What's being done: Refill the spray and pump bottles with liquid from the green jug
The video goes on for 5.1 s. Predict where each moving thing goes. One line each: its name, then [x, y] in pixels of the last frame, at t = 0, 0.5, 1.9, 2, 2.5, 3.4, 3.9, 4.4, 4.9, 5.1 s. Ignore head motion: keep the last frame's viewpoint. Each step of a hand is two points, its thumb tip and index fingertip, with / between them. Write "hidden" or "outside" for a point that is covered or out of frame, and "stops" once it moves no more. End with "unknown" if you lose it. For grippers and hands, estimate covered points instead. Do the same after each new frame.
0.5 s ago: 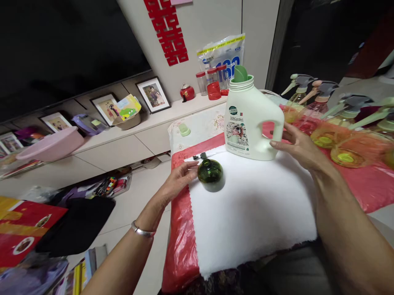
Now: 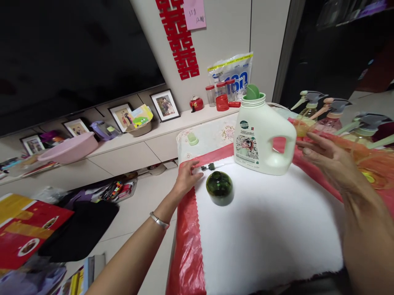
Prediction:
round dark green bottle: [220, 188] [220, 188] [220, 188] [220, 188] [220, 188] [223, 187] [236, 197] stops
dark pump head with tube: [211, 166] [210, 168] [200, 154] [205, 158] [214, 168] [218, 170] [232, 178] [235, 178] [232, 179] [232, 179]
left hand: [202, 173]/[200, 163] [205, 171]/[207, 169] [197, 147]/[204, 140] [203, 151]/[210, 145] [212, 165]/[221, 159] [232, 199]/[220, 171] [249, 209]/[231, 177] stops
right hand: [301, 151]/[307, 134] [315, 143]/[324, 129] [308, 148]/[312, 130] [300, 152]/[302, 134] [262, 168]/[260, 154] [245, 180]/[239, 168] [241, 186]/[234, 163] [238, 184]/[229, 167] [234, 190]/[230, 179] [238, 185]/[231, 179]

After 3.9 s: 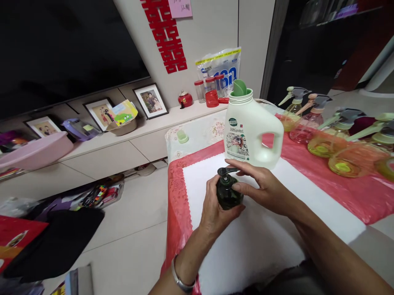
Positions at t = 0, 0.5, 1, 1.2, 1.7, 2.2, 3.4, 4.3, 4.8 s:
left hand: [241, 205]/[223, 175] [242, 202]/[223, 176] [244, 203]/[223, 175] [243, 205]/[223, 176] [243, 204]/[224, 177] [244, 204]/[220, 177] [242, 205]/[216, 178] stops
right hand: [234, 183]/[225, 160] [230, 182]/[221, 165] [227, 188]/[222, 177] [231, 183]/[223, 177] [230, 182]/[226, 181] [227, 187]/[226, 183] [231, 184]/[222, 162] [232, 186]/[229, 149] [231, 186]/[226, 151]

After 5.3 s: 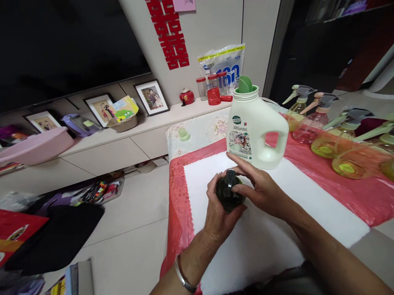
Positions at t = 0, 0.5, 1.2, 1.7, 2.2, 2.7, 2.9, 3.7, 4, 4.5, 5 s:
round dark green bottle: [229, 194] [229, 195] [229, 195] [229, 195] [230, 195] [230, 195] [229, 195] [231, 195] [253, 190] [331, 183] [345, 180]
dark pump head with tube: [231, 177] [230, 177] [230, 175] [230, 174] [231, 175] [231, 176] [231, 176] [233, 180] [258, 172] [362, 162] [382, 156]
right hand: [234, 184]/[227, 153] [233, 185]/[227, 156] [228, 187]/[229, 152] [229, 187]/[234, 147] [230, 189]/[235, 148] [229, 189]/[232, 150] [229, 190]/[230, 152] [228, 195]/[226, 163] [249, 183]/[256, 153] [343, 164]/[381, 145] [359, 157]/outside

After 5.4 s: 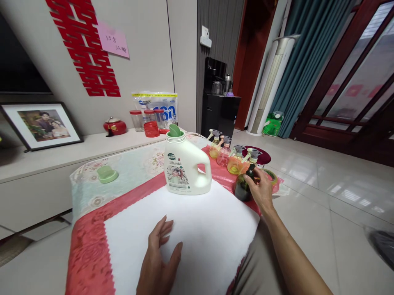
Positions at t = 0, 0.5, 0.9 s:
round dark green bottle: [243, 188] [234, 187] [233, 187]
dark pump head with tube: [251, 170] [242, 169] [241, 170]
right hand: [245, 172]/[250, 169] [237, 172]/[242, 170] [237, 174]/[241, 170]

